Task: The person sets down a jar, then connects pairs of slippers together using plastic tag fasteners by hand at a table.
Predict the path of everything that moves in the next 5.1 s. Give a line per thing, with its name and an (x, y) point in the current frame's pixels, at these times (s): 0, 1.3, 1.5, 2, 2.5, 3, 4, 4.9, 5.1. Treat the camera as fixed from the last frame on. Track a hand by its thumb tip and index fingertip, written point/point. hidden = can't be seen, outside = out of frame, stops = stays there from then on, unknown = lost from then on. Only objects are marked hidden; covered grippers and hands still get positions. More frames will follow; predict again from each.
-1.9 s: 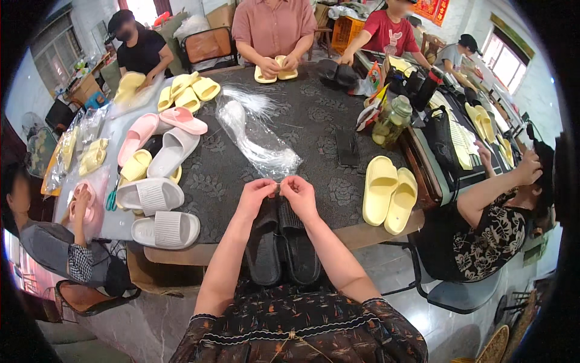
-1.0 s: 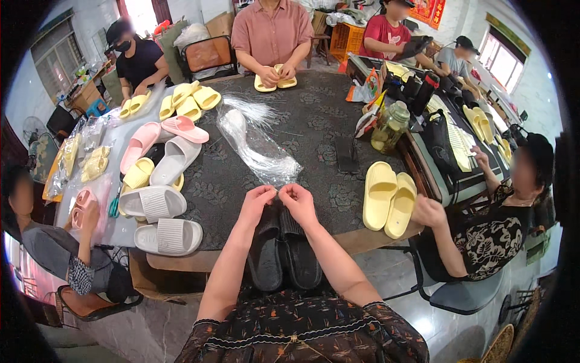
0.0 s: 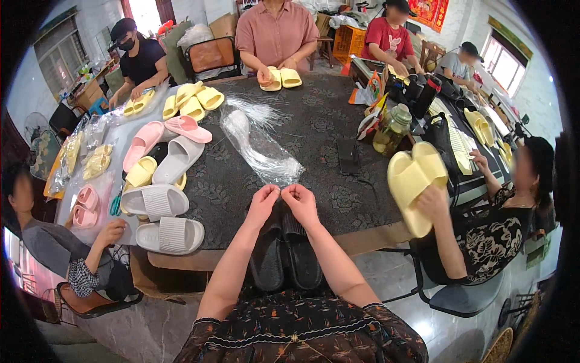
pair of black slippers: (285, 245) (285, 239) (292, 241) (353, 234) (392, 205) stops
pair of light gray slippers: (163, 218) (163, 218) (163, 218) (191, 229) (273, 233) (275, 234) (277, 241) stops
left hand: (278, 191)/(280, 192) (235, 201)/(228, 189) (155, 222)/(144, 209) (186, 234)/(179, 230) (271, 231)/(272, 229) (257, 232)/(254, 227) (264, 185)/(266, 184) (267, 186)/(268, 184) (269, 187)/(270, 186)
right hand: (284, 190)/(285, 193) (282, 239)/(301, 242) (292, 244)/(311, 247) (355, 239)/(368, 242) (395, 198)/(408, 192) (297, 217)/(299, 203) (280, 194)/(285, 190) (276, 188)/(276, 190) (276, 189)/(277, 190)

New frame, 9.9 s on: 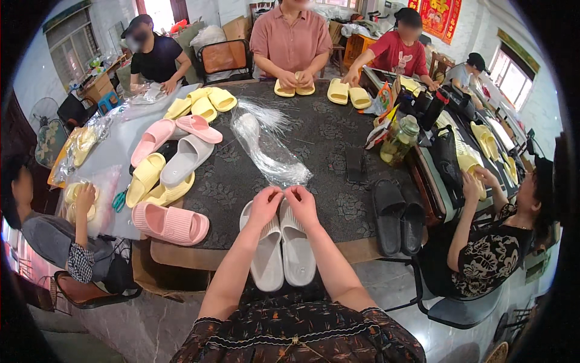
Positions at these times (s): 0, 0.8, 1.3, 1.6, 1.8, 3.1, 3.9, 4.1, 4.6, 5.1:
pair of light gray slippers: (281, 244) (280, 244) (301, 247) (384, 214) (404, 206) (454, 154) stops
pink ribbed slipper: (163, 221) (163, 221) (163, 221) (174, 224) (208, 221) (233, 231) (269, 241) stops
pink ribbed slipper: (182, 226) (182, 226) (182, 226) (199, 230) (230, 234) (285, 251) (300, 233) stops
thin plastic tag fastener: (283, 190) (269, 187) hidden hidden hidden hidden hidden hidden hidden hidden
thin plastic tag fastener: hidden hidden hidden hidden hidden hidden hidden (308, 185) (339, 193) (325, 210)
left hand: (278, 192)/(278, 190) (267, 182)/(269, 184) (217, 199)/(192, 186) (204, 225)/(181, 212) (245, 236)/(221, 216) (223, 215)/(201, 209) (277, 228)/(274, 208) stops
right hand: (287, 191)/(287, 192) (289, 253)/(301, 245) (308, 247)/(314, 243) (390, 216)/(396, 217) (412, 200)/(418, 204) (292, 247)/(293, 240) (317, 203)/(316, 198) (311, 191)/(312, 187) (343, 193)/(340, 193) (457, 252)/(444, 257)

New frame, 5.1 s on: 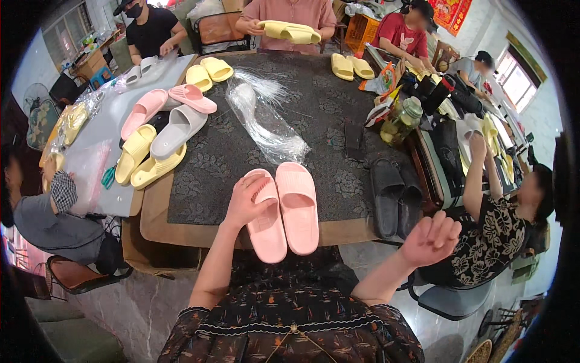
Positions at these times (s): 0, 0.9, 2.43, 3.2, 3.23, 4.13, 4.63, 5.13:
thin plastic tag fastener: (323, 186) (288, 224) (275, 212) (264, 163) (266, 163) (297, 185) (287, 174) (285, 168)
left hand: (273, 203)/(267, 181) (283, 226)/(287, 221) (267, 166)/(265, 163) (261, 164)/(262, 162) (263, 164)/(264, 162) (300, 185)/(300, 188) (286, 170)/(288, 173) (282, 165)/(286, 169)
right hand: (460, 239)/(446, 242) (291, 220)/(292, 216) (280, 219)/(284, 215) (332, 207)/(331, 213) (325, 210)/(324, 215) (288, 214)/(289, 210) (297, 224)/(291, 219) (348, 321)/(266, 340)

